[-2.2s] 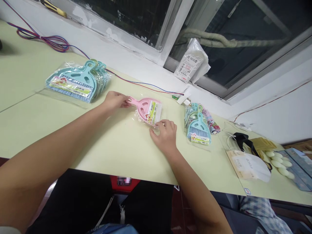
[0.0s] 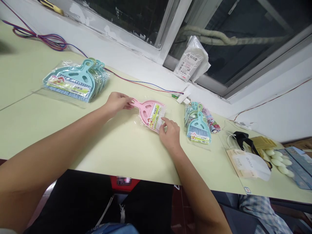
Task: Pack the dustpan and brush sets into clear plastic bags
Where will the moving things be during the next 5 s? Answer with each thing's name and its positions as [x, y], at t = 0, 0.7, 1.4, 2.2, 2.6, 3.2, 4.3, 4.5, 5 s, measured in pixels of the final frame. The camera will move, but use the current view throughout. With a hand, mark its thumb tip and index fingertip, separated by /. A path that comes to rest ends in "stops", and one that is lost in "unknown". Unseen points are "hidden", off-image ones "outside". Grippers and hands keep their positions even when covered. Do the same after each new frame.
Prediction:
bagged pink dustpan and brush set: [152, 115] [153, 117] [154, 119] [155, 122] [154, 120] [153, 118] [149, 127] [151, 132] [196, 134]
left hand: [136, 100]/[134, 101] [138, 102]/[135, 103] [139, 102]/[135, 103] [141, 104]/[138, 105] [140, 103]/[136, 104] [138, 102]/[135, 102] [139, 105]/[137, 107] [143, 106]/[140, 109] [142, 111]/[140, 113]
right hand: [163, 126]/[161, 119] [166, 124]/[165, 118] [168, 123]/[166, 117] [171, 121]/[168, 117] [169, 121]/[171, 116] [167, 119]/[176, 114] [136, 113]/[142, 110] [139, 115]/[145, 112] [187, 118]/[195, 121]

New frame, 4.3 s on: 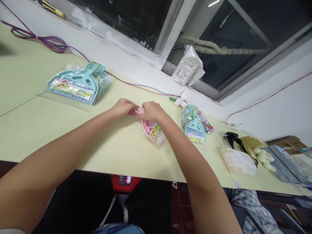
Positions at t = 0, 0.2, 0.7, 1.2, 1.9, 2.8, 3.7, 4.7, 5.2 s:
bagged pink dustpan and brush set: [152, 129] [152, 133] [192, 134] [179, 120] [169, 110] [168, 107] [175, 108] stops
light blue dustpan: [75, 85] [75, 85] [75, 85] [75, 85] [75, 85] [75, 85] [75, 85] [86, 89] [102, 93]
light blue hand brush: [78, 81] [78, 81] [78, 81] [78, 81] [78, 81] [78, 81] [78, 81] [88, 85] [103, 88]
clear plastic bag: [72, 88] [72, 88] [72, 88] [72, 88] [72, 88] [72, 88] [72, 88] [83, 93] [101, 97]
colorful paper label card: [72, 89] [72, 89] [72, 89] [72, 89] [72, 89] [72, 89] [72, 89] [83, 94] [101, 99]
left hand: [141, 108]/[139, 110] [145, 110]/[142, 112] [144, 114]/[142, 116] [144, 115]/[142, 118] [143, 116]/[143, 118] [143, 115]/[142, 118] [143, 113]/[141, 117] [96, 75]/[84, 69] [111, 71]/[99, 72]
right hand: [139, 115]/[144, 112] [141, 118]/[147, 115] [185, 120]/[192, 123] unknown

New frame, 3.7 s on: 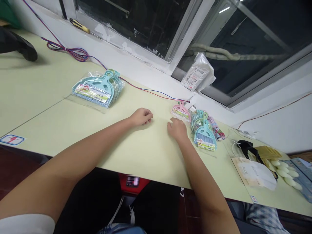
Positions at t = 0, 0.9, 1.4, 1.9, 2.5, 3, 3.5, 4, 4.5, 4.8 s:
light blue dustpan: [94, 90] [103, 92] [118, 97] [147, 118] [150, 119] [156, 118] [157, 118] [170, 121] [177, 119] [174, 117]
light blue hand brush: [97, 86] [105, 89] [119, 92] [147, 115] [149, 117] [154, 116] [155, 115] [169, 118] [175, 117] [173, 116]
clear plastic bag: [92, 93] [101, 96] [119, 101] [151, 121] [154, 121] [159, 120] [159, 118] [148, 113] [156, 118] [155, 117]
colorful paper label card: [92, 94] [100, 97] [117, 102] [147, 124] [155, 125] [162, 123] [163, 122] [179, 122] [186, 121] [183, 120]
left hand: [154, 116]/[152, 120] [113, 81]/[103, 75] [127, 77]/[116, 78] [149, 99]/[141, 101] [143, 99]/[138, 104] [146, 95]/[141, 103] [144, 95]/[139, 103] [134, 98]/[129, 96] [148, 111]/[146, 103] [148, 112]/[145, 104]
right hand: [169, 123]/[170, 122] [159, 127]/[156, 126] [160, 124]/[157, 125] [162, 123]/[161, 126] [158, 123]/[158, 127] [162, 123]/[165, 124] [163, 122]/[167, 124] [179, 124]/[183, 124] [186, 123]/[187, 124] [182, 122]/[185, 123]

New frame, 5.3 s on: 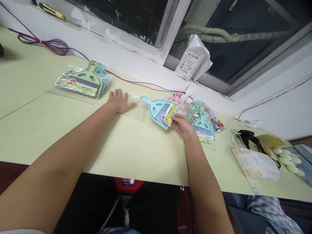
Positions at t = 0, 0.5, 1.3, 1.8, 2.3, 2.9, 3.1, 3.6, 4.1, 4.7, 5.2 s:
light blue dustpan: [162, 112] [158, 119] [161, 120] [161, 120] [158, 118] [156, 133] [157, 133] [139, 106] [123, 95] [129, 133] [129, 133]
light blue hand brush: [160, 110] [156, 117] [158, 117] [158, 117] [156, 115] [159, 131] [162, 131] [178, 119] [151, 114] stops
colorful paper label card: [170, 114] [165, 119] [166, 111] [123, 99] [126, 96] stops
left hand: [136, 104]/[128, 93] [133, 102]/[130, 94] [155, 106]/[153, 98] [123, 101]/[119, 91] [146, 109]/[147, 103] [160, 103]/[161, 100] [163, 104]/[162, 102] [129, 72]/[135, 82] [117, 71]/[125, 80] [130, 98]/[130, 93] [126, 98]/[125, 100]
right hand: [170, 116]/[172, 117] [165, 121]/[166, 121] [168, 113]/[169, 116] [171, 112]/[170, 114] [159, 116]/[156, 112] [159, 117]/[160, 113] [159, 118]/[161, 116] [177, 112]/[178, 111] [152, 107]/[152, 105] [166, 115]/[164, 116] [163, 118]/[161, 117]

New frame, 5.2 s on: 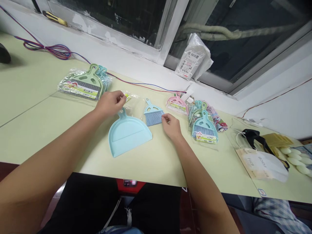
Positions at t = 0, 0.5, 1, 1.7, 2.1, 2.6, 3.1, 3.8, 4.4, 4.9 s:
light blue dustpan: [129, 135] [129, 135] [129, 135] [129, 135] [129, 135] [129, 135] [132, 135] [147, 135] [154, 136] [153, 137]
light blue hand brush: [153, 114] [153, 114] [153, 114] [153, 114] [151, 114] [160, 112] [165, 128] [159, 129] [151, 132] [150, 133]
left hand: [126, 99]/[125, 102] [126, 99]/[123, 105] [127, 106]/[126, 103] [122, 110]/[127, 104] [123, 107]/[126, 102] [123, 107]/[126, 103] [125, 109]/[127, 108] [131, 116]/[130, 116] [134, 113]/[132, 119] [142, 125]/[142, 127]
right hand: [163, 118]/[161, 118] [161, 119]/[159, 118] [160, 120]/[158, 118] [160, 119]/[158, 118] [151, 109]/[154, 107] [159, 104]/[160, 102] [165, 120]/[166, 116] [159, 121]/[159, 116] [152, 129]/[148, 124] [150, 131]/[146, 127]

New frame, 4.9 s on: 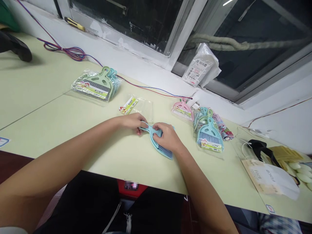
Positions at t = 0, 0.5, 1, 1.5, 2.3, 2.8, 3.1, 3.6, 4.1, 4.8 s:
colorful paper label card: [129, 105] [129, 105] [131, 103] [128, 102] [127, 103] [142, 112] [156, 119] [171, 120] [163, 136] [162, 136]
left hand: [150, 128]/[148, 130] [148, 131]/[149, 131] [130, 111]/[129, 104] [124, 108]/[127, 100] [126, 114]/[129, 106] [132, 102]/[134, 101] [153, 117]/[161, 117] [154, 120]/[161, 118] [154, 129]/[156, 125] [159, 139]/[163, 138]
right hand: [156, 134]/[153, 130] [156, 135]/[152, 131] [156, 135]/[152, 131] [156, 135]/[152, 131] [156, 136]/[152, 131] [155, 134]/[152, 130] [167, 115]/[161, 121] [172, 120]/[175, 123] [164, 132]/[169, 136] [163, 133]/[168, 138]

